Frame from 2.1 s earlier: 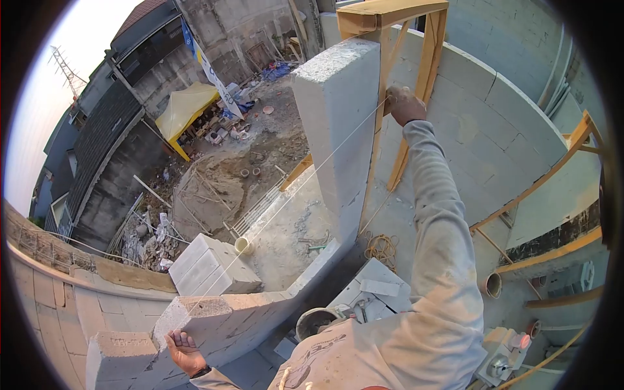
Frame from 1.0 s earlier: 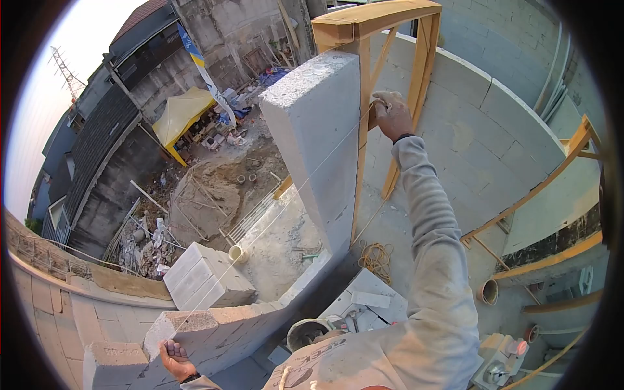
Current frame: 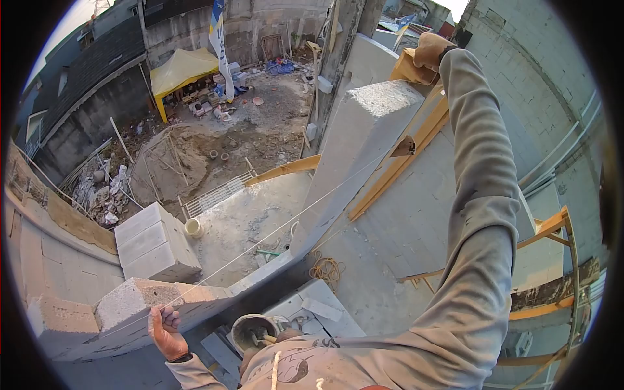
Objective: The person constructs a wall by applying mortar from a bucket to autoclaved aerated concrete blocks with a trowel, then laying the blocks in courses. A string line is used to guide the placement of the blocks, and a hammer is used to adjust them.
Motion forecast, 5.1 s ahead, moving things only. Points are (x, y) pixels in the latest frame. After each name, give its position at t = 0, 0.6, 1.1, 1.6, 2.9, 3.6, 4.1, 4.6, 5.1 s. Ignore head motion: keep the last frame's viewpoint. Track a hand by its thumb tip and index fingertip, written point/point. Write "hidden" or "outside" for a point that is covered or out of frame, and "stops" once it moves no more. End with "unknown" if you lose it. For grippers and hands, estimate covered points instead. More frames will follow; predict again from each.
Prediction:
white string line: (283, 226) (263, 242) (285, 230) (292, 149) (134, 239) (121, 178) (216, 151) (223, 161) (204, 156)
left hand: (151, 309)/(160, 307) (168, 305)/(175, 304) (163, 288)/(179, 286) (42, 268)/(50, 258) (138, 268)/(163, 263) (149, 312)/(162, 308) (143, 324)/(153, 322) (150, 333)/(159, 330) (151, 343)/(160, 339)
right hand: (421, 61)/(425, 55) (426, 65)/(429, 69) (329, 126)/(328, 102) (439, 116)/(437, 113) (339, 133)/(338, 149) (446, 44)/(439, 48) (434, 71)/(427, 78) (441, 77)/(437, 85) (445, 78)/(444, 71)

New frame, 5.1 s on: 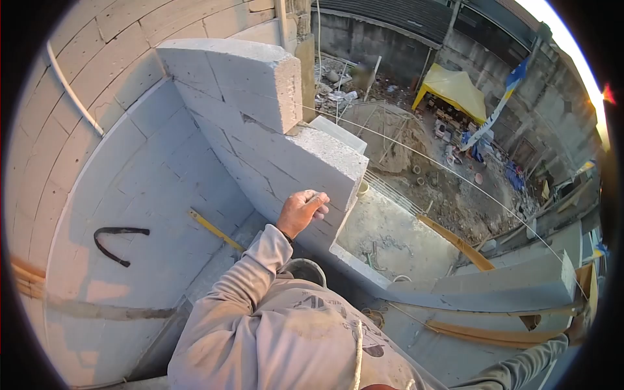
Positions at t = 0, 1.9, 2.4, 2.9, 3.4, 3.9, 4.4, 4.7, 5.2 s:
white string line: (453, 173) (424, 150) (433, 168) (423, 179) (421, 190) (450, 230) (456, 235) stops
left hand: (322, 195)/(324, 203) (311, 95)/(321, 105) (319, 106)/(334, 118) (256, 96)/(259, 99) (257, 48)/(253, 46) (238, 51)/(241, 44) (253, 51)/(259, 46) stops

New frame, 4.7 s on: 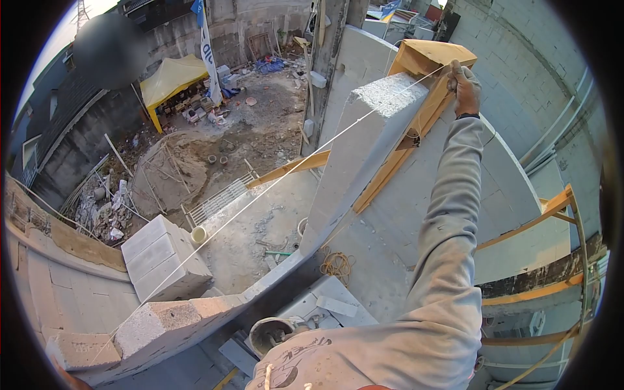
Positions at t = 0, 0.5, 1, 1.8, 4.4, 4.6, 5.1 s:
white string line: (265, 192) (262, 194) (164, 261) (154, 262) (194, 337) stops

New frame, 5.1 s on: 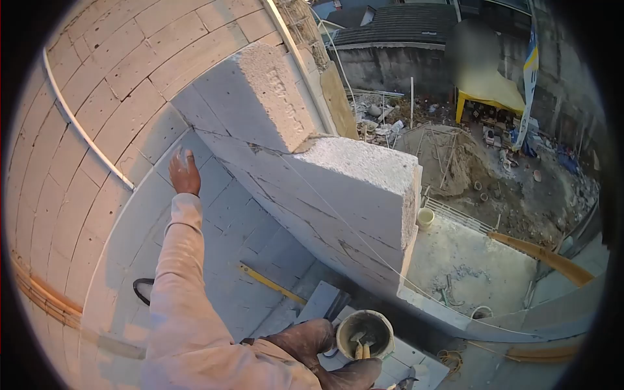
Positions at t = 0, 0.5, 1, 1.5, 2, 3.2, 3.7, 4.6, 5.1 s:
claw hammer: (407, 381) (286, 158) (172, 48) (189, 59) (193, 58) (185, 16) (185, 10) (223, 36) (227, 33)
left hand: (189, 152)/(180, 147) (181, 72)/(186, 75) (187, 73)/(198, 76) (187, 74)/(198, 77) (188, 73)/(198, 78) (186, 71)/(198, 75) (193, 75)/(207, 69) (196, 70)/(208, 68) (196, 70)/(207, 67)
right hand: (402, 385)/(409, 384) (252, 213)/(311, 225) (177, 45)/(192, 36) (195, 56)/(205, 47) (197, 54)/(209, 47) (181, 30)/(204, 18) (176, 18)/(206, 19) (217, 32)/(243, 40) (218, 31)/(250, 34)

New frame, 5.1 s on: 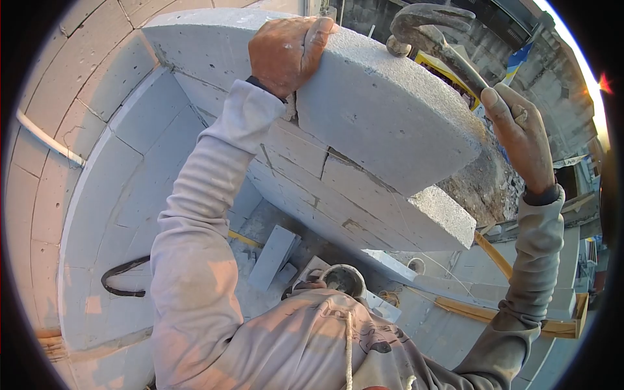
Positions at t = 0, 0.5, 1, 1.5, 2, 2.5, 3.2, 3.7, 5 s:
claw hammer: (456, 60) (459, 62) (466, 76) (507, 89) (448, 56) outside outside outside (392, 312)
left hand: (322, 27)/(327, 26) (322, 27)/(325, 25) (323, 28)/(328, 27) (315, 21)/(326, 26) (310, 33)/(316, 28) (242, 13)/(244, 14) (246, 12)/(248, 16) (243, 11)/(244, 14) (321, 36)/(322, 29)
right hand: (487, 93)/(485, 109) (493, 91)/(495, 124) (492, 112)/(489, 136) (535, 137)/(522, 164) (482, 88)/(483, 115) outside outside outside/(438, 21) (392, 322)/(397, 326)

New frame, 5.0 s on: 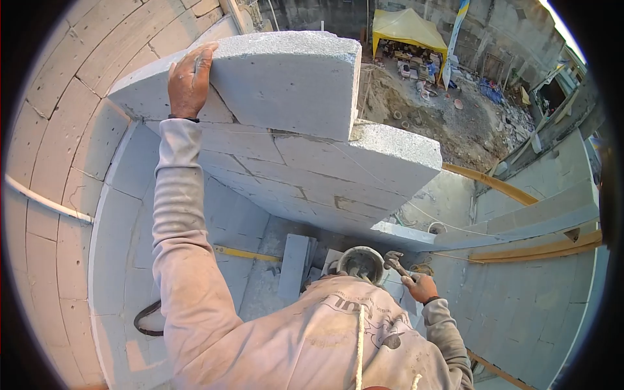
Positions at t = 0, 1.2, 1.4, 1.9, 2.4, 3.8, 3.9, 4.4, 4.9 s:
white string line: (409, 203) (409, 203) (409, 203) (409, 203) (409, 203) (409, 203) (409, 203) (498, 245) (541, 166)
claw hammer: (401, 270) (303, 113) (243, 37) (262, 31) hidden (409, 293) (416, 294) (484, 292) hidden
left hand: (205, 52)/(212, 46) (212, 57)/(214, 48) (211, 57)/(214, 47) (212, 57)/(215, 46) (211, 57)/(215, 46) (363, 251)/(354, 247) (375, 254)/(366, 250) (397, 245)/(389, 244) (397, 248)/(388, 249)
right hand: (403, 279)/(412, 283) (289, 4)/(325, 20) (285, 22)/(320, 24) (296, 29)/(322, 27) (329, 2)/(357, 26) (407, 296)/(410, 295) (431, 278)/(437, 274) (499, 257)/(496, 260) unknown

